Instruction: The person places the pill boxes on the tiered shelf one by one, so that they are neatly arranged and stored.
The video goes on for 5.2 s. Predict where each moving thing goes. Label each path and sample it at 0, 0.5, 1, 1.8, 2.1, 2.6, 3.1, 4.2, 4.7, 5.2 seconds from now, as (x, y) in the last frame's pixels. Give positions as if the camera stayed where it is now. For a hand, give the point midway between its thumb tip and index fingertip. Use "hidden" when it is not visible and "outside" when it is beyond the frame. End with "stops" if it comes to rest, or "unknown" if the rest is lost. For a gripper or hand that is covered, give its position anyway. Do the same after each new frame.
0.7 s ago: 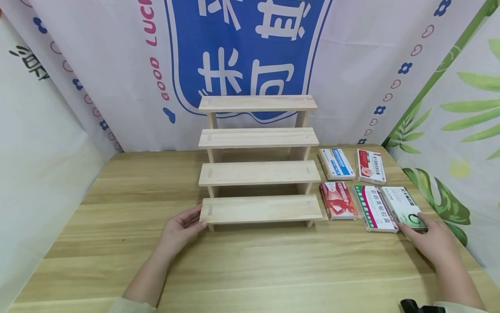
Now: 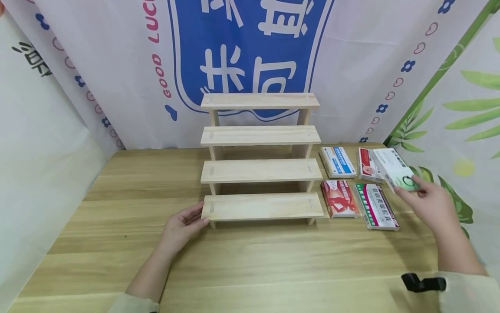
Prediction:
white and green pill box: (394, 170) (364, 126) (321, 104) (268, 101) (255, 103) (248, 100) (247, 96) stops
right hand: (397, 179) (369, 136) (326, 112) (275, 105) (261, 105) (261, 101) (261, 97) (294, 99) (339, 123) (361, 154)

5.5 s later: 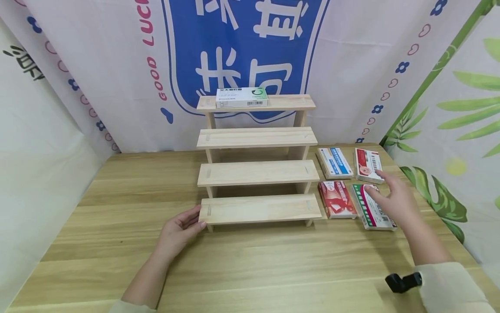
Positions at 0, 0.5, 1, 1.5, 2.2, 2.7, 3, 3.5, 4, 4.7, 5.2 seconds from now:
white pill box with magenta and green stripes: (373, 207) (372, 205) (375, 206) (378, 206) (379, 200) (373, 167) (360, 144) (334, 116) (308, 107) (296, 99) (289, 99)
right hand: (363, 176) (364, 201) (366, 215) (376, 217) (383, 209) (379, 178) (367, 155) (341, 126) (315, 115) (311, 103) (304, 99)

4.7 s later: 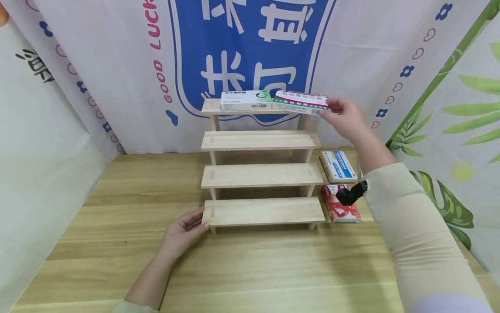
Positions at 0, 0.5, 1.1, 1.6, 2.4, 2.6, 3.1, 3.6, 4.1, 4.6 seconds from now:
white pill box with magenta and green stripes: (300, 102) (293, 102) (286, 101) stops
right hand: (315, 106) (308, 102) (302, 101) (309, 101) (342, 155) (343, 173) (338, 202) (334, 209) (335, 209) (343, 209)

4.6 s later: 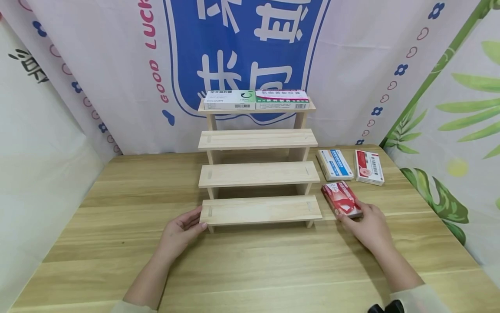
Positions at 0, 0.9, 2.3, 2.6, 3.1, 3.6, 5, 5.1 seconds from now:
red pill box: (342, 199) (338, 152) (239, 139) (238, 137) stops
right hand: (340, 206) (341, 159) (246, 141) (249, 139) (246, 137) (275, 137) (363, 167) (364, 169)

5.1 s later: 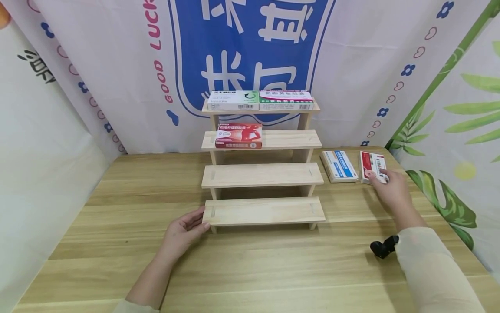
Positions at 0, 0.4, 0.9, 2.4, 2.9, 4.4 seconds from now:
white and red pill box: (374, 167) (374, 168) (378, 172) (365, 151) (338, 145) (291, 137)
right hand: (369, 171) (366, 178) (373, 184) (366, 163) (345, 158) (307, 141)

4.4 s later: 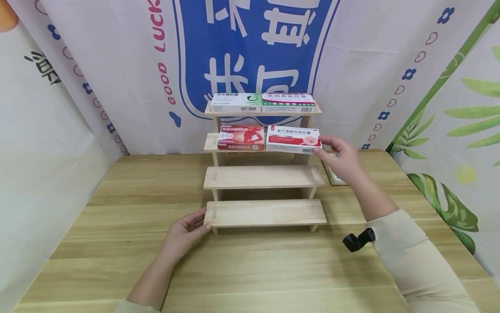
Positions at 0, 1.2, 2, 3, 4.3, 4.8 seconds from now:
white and blue pill box: (336, 176) (336, 176) (340, 168) (340, 169) (356, 146) (317, 146)
right hand: (309, 143) (323, 141) (337, 169) (337, 176) (363, 158) (330, 159)

